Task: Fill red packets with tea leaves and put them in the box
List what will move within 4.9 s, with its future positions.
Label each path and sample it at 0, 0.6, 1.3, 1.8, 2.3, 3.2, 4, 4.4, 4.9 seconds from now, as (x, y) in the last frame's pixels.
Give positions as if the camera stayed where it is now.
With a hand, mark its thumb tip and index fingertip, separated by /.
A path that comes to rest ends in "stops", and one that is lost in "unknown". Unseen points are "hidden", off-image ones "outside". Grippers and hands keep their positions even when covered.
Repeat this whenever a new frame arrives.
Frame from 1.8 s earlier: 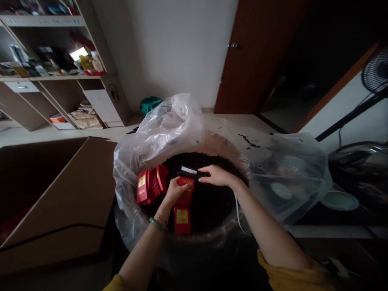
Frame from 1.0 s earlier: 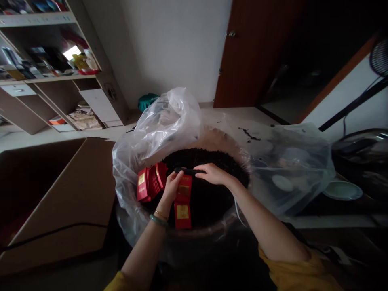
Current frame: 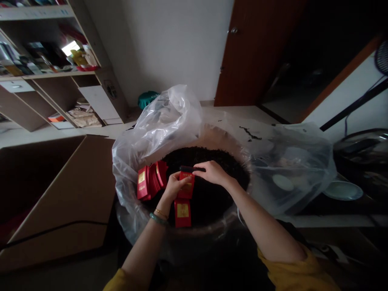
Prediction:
black handheld heat sealer: (193, 169) (192, 169) (198, 166) (200, 166) (204, 169) hidden hidden hidden hidden
red tea packet with gold label: (186, 185) (186, 187) (185, 187) (191, 186) (185, 192) (183, 199) stops
red tea packet with gold label: hidden hidden hidden hidden hidden (192, 168) (189, 176) (187, 173) (187, 167)
left hand: (192, 177)/(191, 175) (191, 175)/(190, 175) (184, 170)/(185, 175) (172, 166)/(172, 160) unknown
right hand: (193, 173)/(191, 167) (192, 173)/(190, 168) (195, 167)/(195, 167) (194, 170)/(193, 172) (186, 178)/(183, 171) (195, 168)/(195, 149) (195, 168)/(194, 171) (191, 170)/(193, 172) (192, 166)/(191, 165)

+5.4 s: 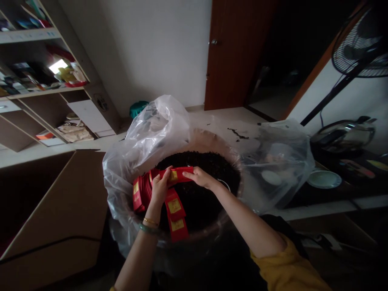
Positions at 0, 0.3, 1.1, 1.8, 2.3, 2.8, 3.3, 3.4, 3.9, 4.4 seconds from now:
black handheld heat sealer: hidden hidden (194, 171) (200, 160) stops
left hand: (170, 169)/(172, 166) (176, 172)/(167, 161) (177, 177)/(174, 167) (176, 177)/(171, 167) (176, 176)/(171, 166) (176, 177)/(171, 167) (176, 177)/(171, 167) (176, 177)/(171, 167) (176, 177)/(172, 167) (182, 178)/(179, 165)
right hand: (181, 173)/(176, 174) (183, 169)/(176, 173) (197, 177)/(195, 165) (202, 168)/(202, 160) (178, 185)/(180, 170) (192, 190)/(185, 182) (203, 197)/(188, 170) (197, 193)/(185, 168) (187, 188)/(180, 183) (190, 166)/(185, 162)

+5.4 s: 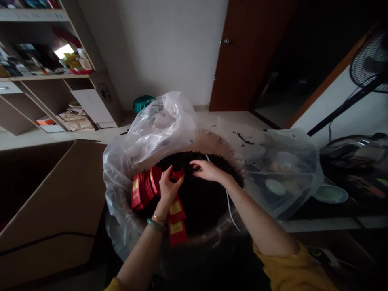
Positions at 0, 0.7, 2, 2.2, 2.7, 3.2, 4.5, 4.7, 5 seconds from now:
red tea packet with gold label: hidden (176, 176) (180, 172) (182, 171) (186, 177) (186, 177) (189, 187) (189, 185) (189, 184)
right hand: (193, 174)/(187, 163) (197, 172)/(190, 169) (183, 172)/(183, 171) (188, 167)/(188, 171) (185, 172)/(189, 179) (188, 173)/(191, 176) (186, 172)/(193, 178) (186, 170)/(190, 170) (188, 169)/(190, 170)

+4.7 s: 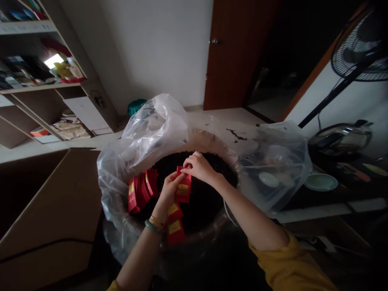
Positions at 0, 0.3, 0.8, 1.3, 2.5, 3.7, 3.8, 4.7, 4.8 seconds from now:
black handheld heat sealer: (201, 159) (201, 159) (201, 159) (199, 159) (186, 170) (195, 162) (199, 166) (196, 171) (196, 171)
red tea packet with gold label: (183, 185) (183, 183) (183, 183) (182, 183) (182, 185) (180, 188) (180, 188) (159, 209) (157, 211)
left hand: (185, 174)/(186, 173) (185, 173)/(185, 172) (189, 175)/(187, 175) (188, 177)/(186, 177) (190, 178)/(189, 175) (182, 173)/(179, 172) (179, 170)/(178, 174) (143, 174)/(140, 168) (137, 181)/(137, 180)
right hand: (180, 170)/(183, 170) (181, 169)/(184, 170) (200, 161)/(204, 158) (200, 165)/(203, 161) (190, 176)/(186, 170) (198, 168)/(198, 165) (201, 171)/(203, 168) (171, 195)/(169, 188) (174, 190)/(173, 187)

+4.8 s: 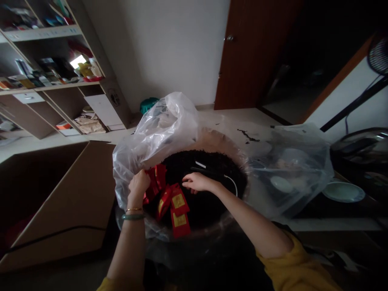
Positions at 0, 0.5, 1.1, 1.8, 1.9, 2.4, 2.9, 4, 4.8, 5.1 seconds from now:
red tea packet with gold label: (149, 184) (148, 188) (148, 187) (173, 168) (181, 169) (186, 172) (184, 165) (189, 170) stops
left hand: (147, 174)/(147, 173) (147, 182)/(148, 180) (149, 183)/(147, 177) (160, 164)/(159, 167) (171, 170)/(168, 166) (184, 165)/(187, 167) (183, 169)/(184, 167) (191, 176)/(189, 165) (189, 173)/(188, 163) (191, 176)/(187, 162)
right hand: (181, 186)/(180, 183) (181, 189)/(179, 187) (181, 188)/(179, 186) (186, 163)/(184, 159) (190, 160)/(187, 159) (190, 161)/(185, 155) (187, 166)/(192, 168) (185, 168)/(187, 174) (184, 166)/(183, 171) (185, 164)/(183, 170)

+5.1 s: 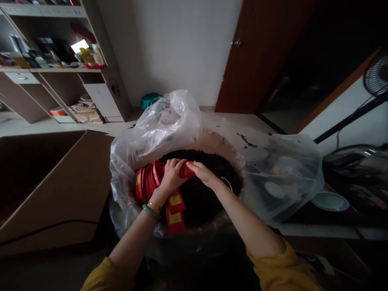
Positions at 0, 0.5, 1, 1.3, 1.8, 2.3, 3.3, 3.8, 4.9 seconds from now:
red tea packet with gold label: (186, 170) (183, 172) (176, 167) (175, 166) (175, 167) (179, 168) stops
left hand: (189, 174)/(187, 160) (185, 176)/(185, 165) (181, 171)/(175, 161) (180, 170)/(174, 160) (179, 170)/(174, 160) (183, 173)/(179, 162) (183, 170)/(178, 161) (181, 170)/(176, 161) (184, 169)/(177, 160)
right hand: (185, 162)/(182, 168) (185, 161)/(183, 175) (194, 201)/(182, 201) (191, 182)/(181, 181) (187, 193)/(177, 181) (196, 165)/(192, 161) (197, 195)/(189, 172) unknown

